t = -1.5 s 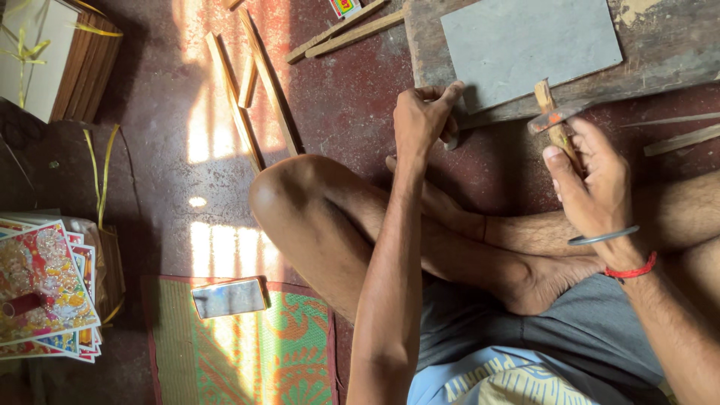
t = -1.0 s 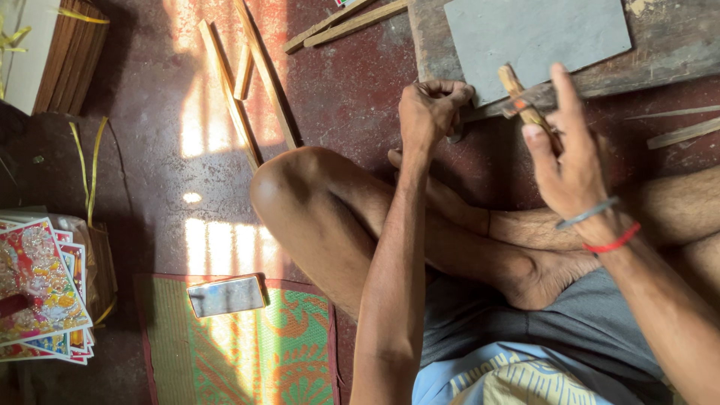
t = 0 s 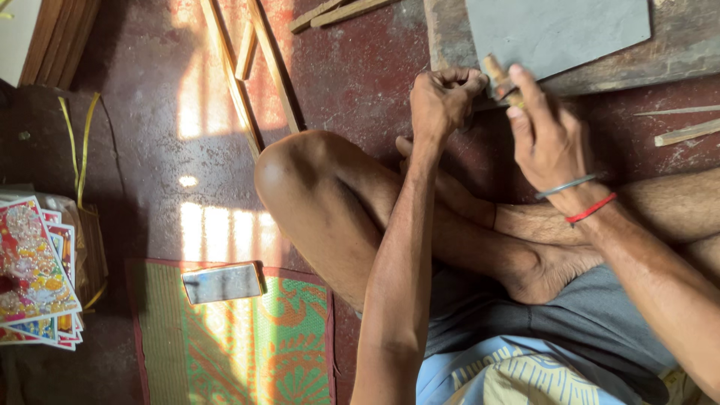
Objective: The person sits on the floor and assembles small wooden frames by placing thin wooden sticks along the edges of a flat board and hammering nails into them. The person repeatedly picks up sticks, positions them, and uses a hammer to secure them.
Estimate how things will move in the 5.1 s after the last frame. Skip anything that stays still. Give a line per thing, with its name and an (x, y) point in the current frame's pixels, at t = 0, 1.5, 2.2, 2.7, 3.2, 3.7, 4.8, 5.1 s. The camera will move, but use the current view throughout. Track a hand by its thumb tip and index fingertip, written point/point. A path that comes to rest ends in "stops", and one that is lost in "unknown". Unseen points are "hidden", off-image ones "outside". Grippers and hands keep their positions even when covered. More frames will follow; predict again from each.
small wooden-handled hammer: (512, 97) (546, 101) (555, 84) (573, 78) (649, 69) outside outside hidden
grey rectangular board: (558, 28) (568, 33) (564, 30) (540, 35) (547, 18) (538, 6) outside (546, 7)
left hand: (482, 74)/(482, 76) (484, 71)/(483, 75) (483, 71)/(481, 75) (480, 71)/(480, 76) (476, 79)/(473, 80) (470, 76)/(466, 80) (471, 58)/(467, 65) (467, 63)/(460, 71)
right hand: (525, 100)/(529, 63) (539, 97)/(545, 68) (550, 92)/(564, 54) (560, 81)/(584, 39) (632, 72)/(707, 12) outside unknown

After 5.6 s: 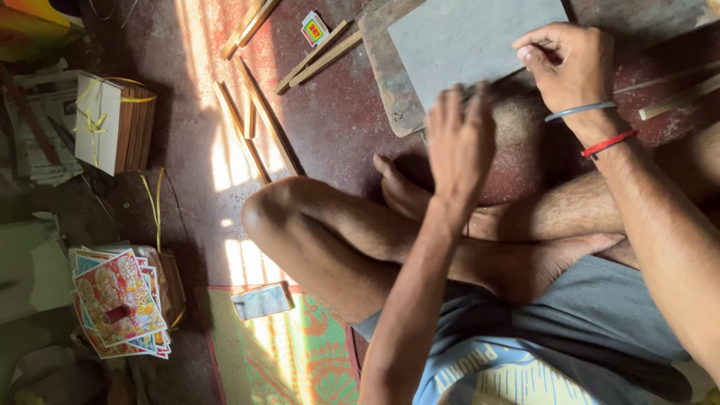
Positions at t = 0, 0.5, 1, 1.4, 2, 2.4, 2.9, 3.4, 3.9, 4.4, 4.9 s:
left hand: (476, 108)/(472, 83) (498, 92)/(489, 70) (503, 76)/(494, 72) (504, 77)/(495, 71) (493, 84)/(488, 76) (496, 85)/(491, 72) (505, 91)/(495, 71) (503, 83)/(492, 70) (506, 84)/(499, 74) (504, 87)/(496, 78) (509, 91)/(498, 80)
right hand: (525, 49)/(520, 47) (517, 60)/(516, 51) (509, 72)/(508, 59) (509, 67)/(504, 58) (512, 64)/(508, 58) (513, 66)/(508, 59) (503, 68)/(504, 58) (502, 69)/(504, 58) (597, 22)/(594, 30) (698, 18)/(693, 26) (539, 76)/(549, 34)

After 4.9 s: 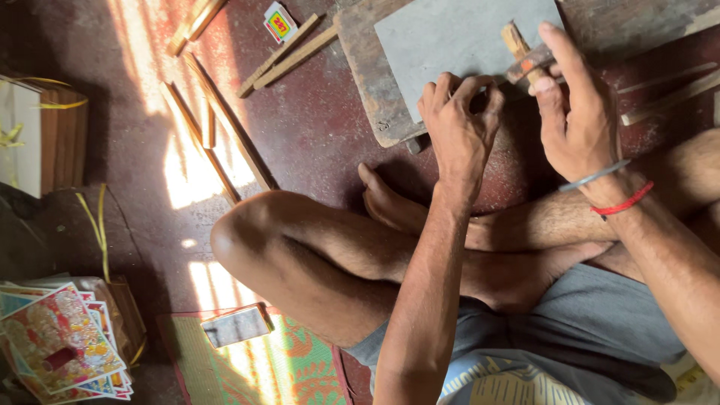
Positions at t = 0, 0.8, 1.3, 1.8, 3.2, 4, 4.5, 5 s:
small wooden-handled hammer: (537, 77) (523, 75) (531, 79) (522, 62) (513, 64) (514, 61) (583, 49) (525, 73)
grey rectangular board: (469, 43) (465, 47) (466, 48) (456, 47) (453, 48) (455, 48) (467, 47) (469, 46)
right hand: (537, 78)/(549, 32) (527, 79)/(528, 41) (516, 84)/(537, 27) (500, 77)/(532, 7) (500, 72)/(521, 6) (493, 80)/outside (571, 46)/outside (525, 77)/(527, 37)

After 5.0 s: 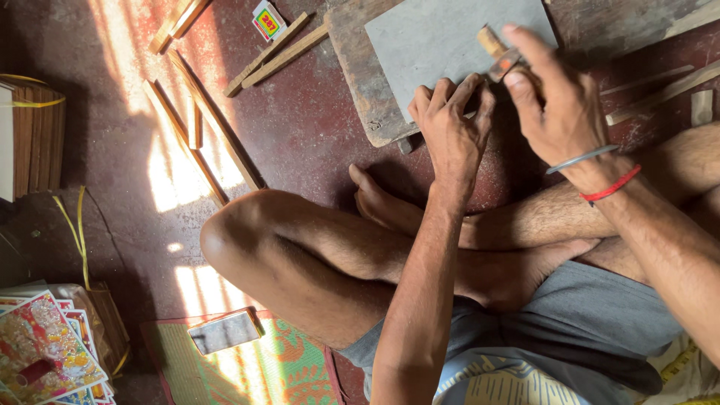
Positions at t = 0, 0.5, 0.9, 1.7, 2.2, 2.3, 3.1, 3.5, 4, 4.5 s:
small wooden-handled hammer: (515, 70) (496, 72) (506, 65) (524, 71) (528, 53) (540, 63) (598, 109) (700, 44) hidden hidden
grey rectangular board: (461, 43) (458, 45) (459, 43) (456, 45) (460, 42) (469, 49) (489, 58) (484, 59) (440, 18) outside
left hand: (491, 94)/(476, 73) (495, 91)/(473, 71) (492, 93)/(474, 72) (496, 91)/(473, 68) (493, 97)/(481, 72) (492, 98)/(485, 76) (201, 347)/(189, 295) (451, 166)/(444, 135) (432, 102)/(416, 66) (437, 82)/(424, 43)
right hand: (515, 74)/(517, 34) (505, 73)/(501, 40) (510, 68)/(504, 30) (506, 71)/(520, 14) (492, 70)/outside (492, 72)/outside (503, 82)/(521, 3) (604, 43)/outside outside (463, 31)/(465, 29)

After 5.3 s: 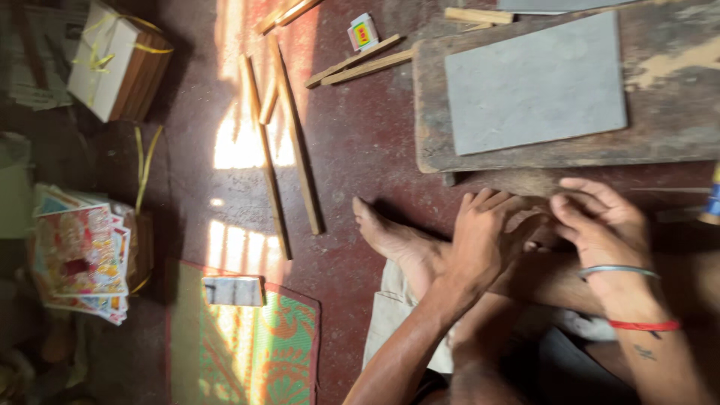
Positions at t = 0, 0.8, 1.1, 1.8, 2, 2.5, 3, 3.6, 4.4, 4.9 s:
small wooden-handled hammer: (716, 186) (716, 186) (716, 186) (716, 186) (716, 186) outside (660, 119) (589, 138) (587, 145) (592, 143)
grey rectangular board: (536, 87) (536, 87) (536, 87) (536, 87) (536, 87) (536, 87) (540, 78) (543, 79) stops
left hand: (535, 220)/(532, 205) (529, 207)/(532, 189) (529, 209)/(532, 191) (533, 150)/(532, 141) (544, 136)/(541, 128) (549, 136)/(545, 128) (549, 142)/(544, 132) stops
right hand: (558, 202)/(562, 184) (549, 199)/(560, 172) (549, 200)/(556, 175) (624, 158)/(636, 139) (668, 151)/(686, 129) (714, 166)/(711, 173) (655, 179)/(662, 150) (601, 191)/(610, 156) (602, 196)/(612, 161) (604, 195)/(612, 163)

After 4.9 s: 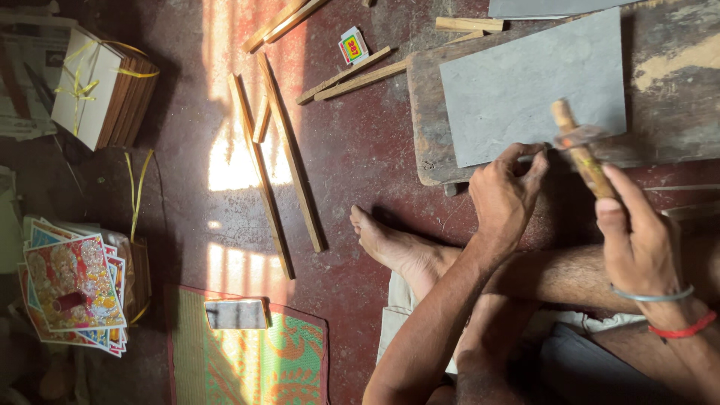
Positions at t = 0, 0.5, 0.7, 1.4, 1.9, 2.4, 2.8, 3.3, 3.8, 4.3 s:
small wooden-handled hammer: (592, 171) (574, 174) (593, 172) (596, 175) (576, 176) (589, 182) (588, 183) (570, 178) (588, 177) (607, 199)
left hand: (543, 157)/(535, 149) (542, 156)/(533, 149) (543, 157)/(533, 149) (503, 172)/(512, 147) (500, 180)/(512, 147) stops
right hand: (600, 204)/(604, 171) (598, 205)/(604, 171) (601, 200)/(608, 170) (590, 203)/(613, 165) (583, 204)/(600, 168) (590, 201)/(607, 163) (590, 201)/(606, 166) (586, 203)/(597, 167) (600, 201)/(614, 172) (595, 198)/(607, 171)

